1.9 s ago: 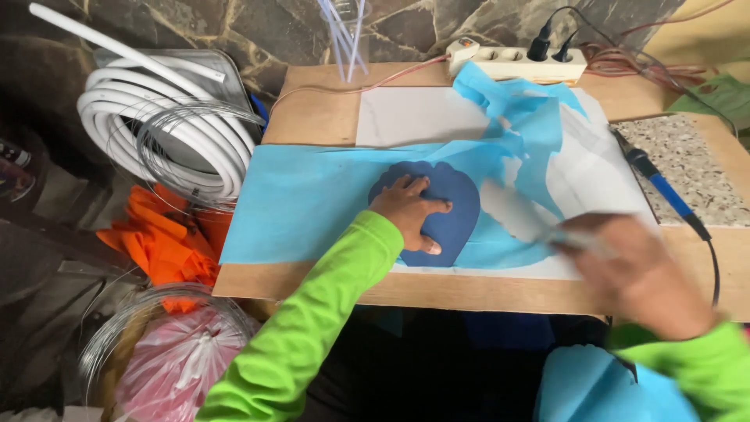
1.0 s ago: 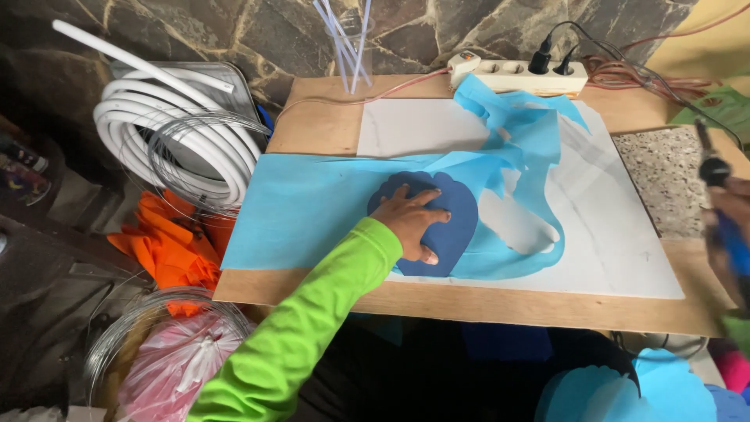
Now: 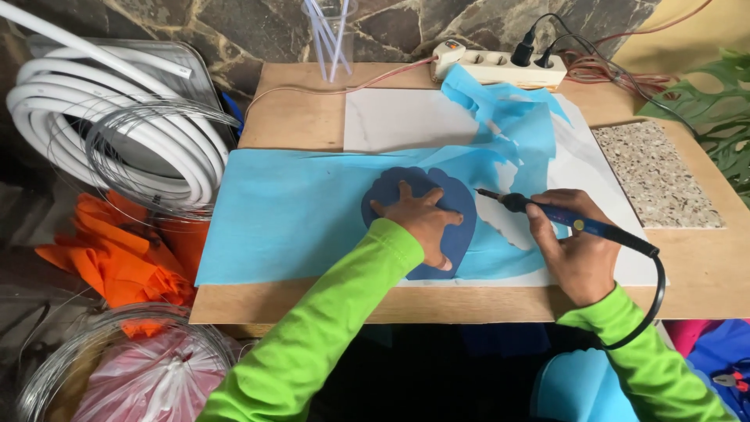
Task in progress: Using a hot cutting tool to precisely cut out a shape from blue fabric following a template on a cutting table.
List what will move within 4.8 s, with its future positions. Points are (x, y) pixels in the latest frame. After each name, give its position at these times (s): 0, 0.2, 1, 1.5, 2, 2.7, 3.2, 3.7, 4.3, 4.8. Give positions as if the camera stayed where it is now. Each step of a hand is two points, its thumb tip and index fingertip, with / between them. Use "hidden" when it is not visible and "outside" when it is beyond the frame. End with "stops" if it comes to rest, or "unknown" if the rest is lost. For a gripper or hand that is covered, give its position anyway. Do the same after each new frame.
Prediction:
blue and black soldering iron: (560, 216) (555, 214) (544, 219) (531, 237) (528, 253) (510, 273) (500, 295) (491, 299) (485, 325) (486, 341)
right hand: (532, 208)/(538, 200) (528, 207)/(534, 198) (517, 213)/(523, 206) (510, 229)/(515, 221) (507, 241)/(514, 232) (496, 259)/(504, 252) (489, 280)/(496, 270) (481, 285)/(492, 276) (477, 310)/(483, 293) (479, 332)/(482, 304)

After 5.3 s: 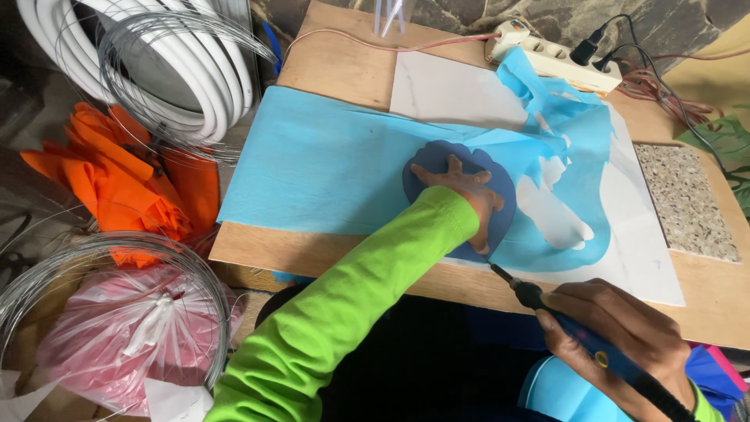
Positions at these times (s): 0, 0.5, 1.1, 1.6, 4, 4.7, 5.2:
blue and black soldering iron: (581, 336) (599, 347) (571, 287) (586, 288) hidden (650, 264) (615, 249)
right hand: (539, 323)/(548, 301) (560, 336)/(562, 310) (558, 294)/(560, 299) (570, 291)/(568, 283) outside (616, 240)/(619, 230) (583, 230)/(590, 222)

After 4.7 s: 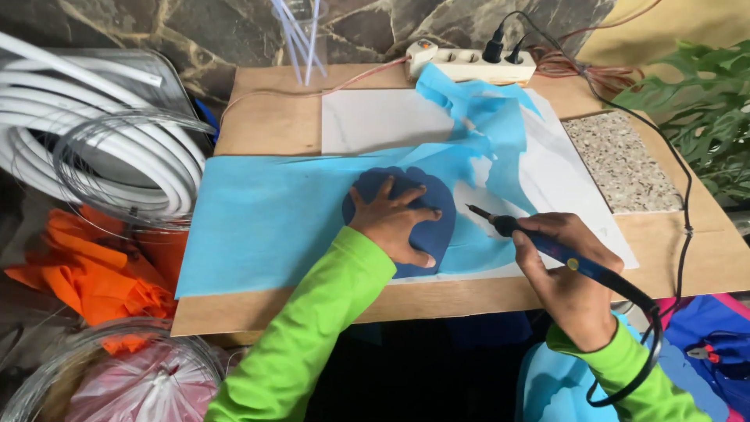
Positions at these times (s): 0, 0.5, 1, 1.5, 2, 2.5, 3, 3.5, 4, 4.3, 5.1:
blue and black soldering iron: (553, 249) (527, 239) (521, 241) (509, 256) (497, 279) (487, 296) (484, 317) (481, 326) (574, 278) (493, 285) (521, 275)
right hand: (521, 233)/(521, 223) (496, 228)/(501, 219) (491, 230)/(495, 220) (476, 243)/(482, 240) (465, 257)/(473, 262) (453, 274)/(464, 281) (445, 290)/(458, 295) (442, 303)/(454, 305) (555, 290)/(545, 245) (486, 291)/(478, 286) (510, 284)/(501, 270)

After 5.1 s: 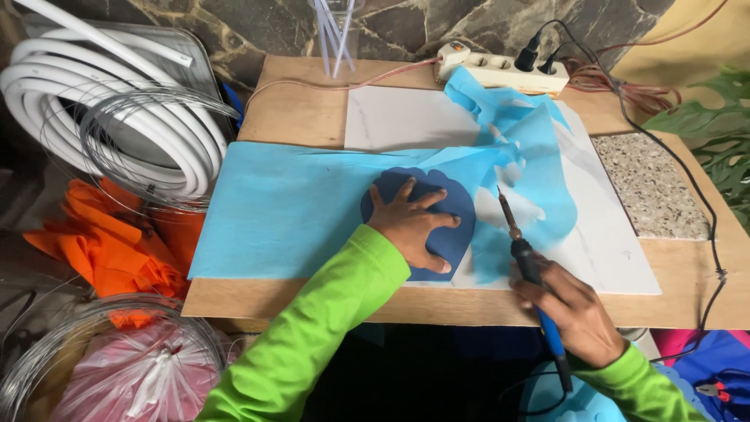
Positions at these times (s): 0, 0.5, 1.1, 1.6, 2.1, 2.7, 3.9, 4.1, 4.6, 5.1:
blue and black soldering iron: (537, 293) (516, 272) (588, 242) (568, 217) (562, 217) (549, 240) (522, 282) (523, 288) (572, 286) (532, 275)
right hand: (524, 301)/(515, 286) (490, 276)/(487, 257) (580, 249)/(564, 213) (535, 206)/(534, 202) (529, 205)/(528, 202) (520, 226)/(518, 222) (491, 269)/(495, 264) (492, 275)/(494, 269) (564, 270)/(559, 255) (522, 292)/(517, 290)

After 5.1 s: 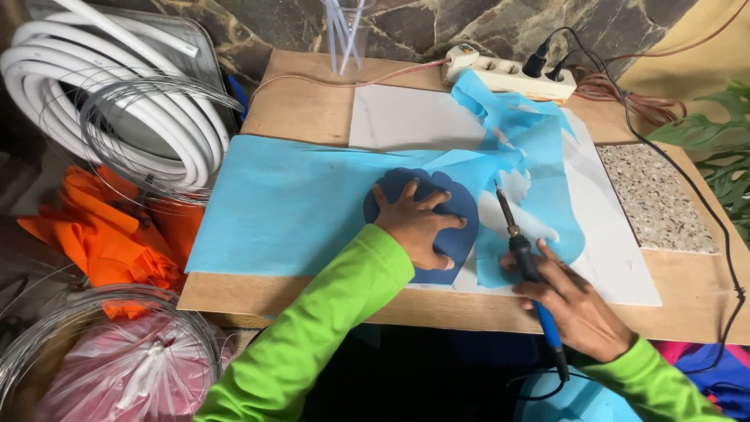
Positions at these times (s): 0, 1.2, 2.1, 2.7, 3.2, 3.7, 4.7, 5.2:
blue and black soldering iron: (534, 281) (594, 186) (559, 172) (562, 175) (567, 192) (567, 211) (561, 255) (564, 270)
right hand: (524, 298)/(519, 296) (579, 186)/(561, 173) (533, 169)/(527, 171) (537, 173)/(533, 172) (535, 188)/(534, 183) (536, 205)/(536, 200) (529, 247)/(527, 238) (531, 263)/(528, 252)

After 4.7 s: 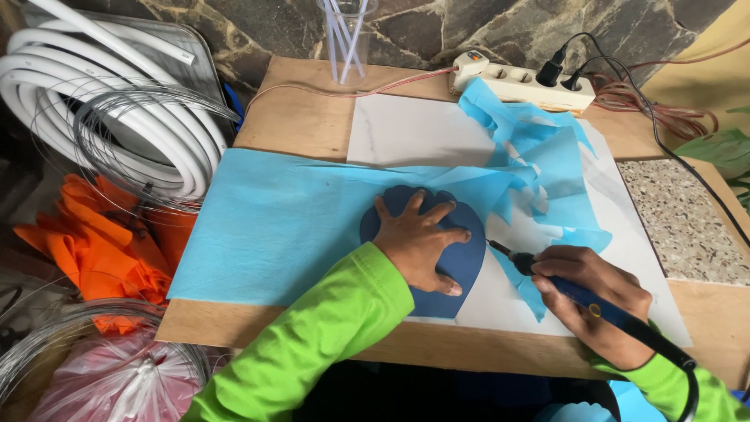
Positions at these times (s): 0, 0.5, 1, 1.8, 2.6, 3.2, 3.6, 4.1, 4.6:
blue and black soldering iron: (577, 294) (580, 312) (567, 305) (528, 237) (556, 197) (574, 180) (594, 184) (575, 181) (563, 177)
right hand: (540, 283)/(537, 272) (542, 302)/(539, 288) (567, 319)/(547, 307) (515, 256)/(506, 238) (549, 192)/(529, 188) (551, 180)/(539, 172) (586, 193)/(568, 163) (557, 184)/(538, 171) (544, 181)/(526, 179)

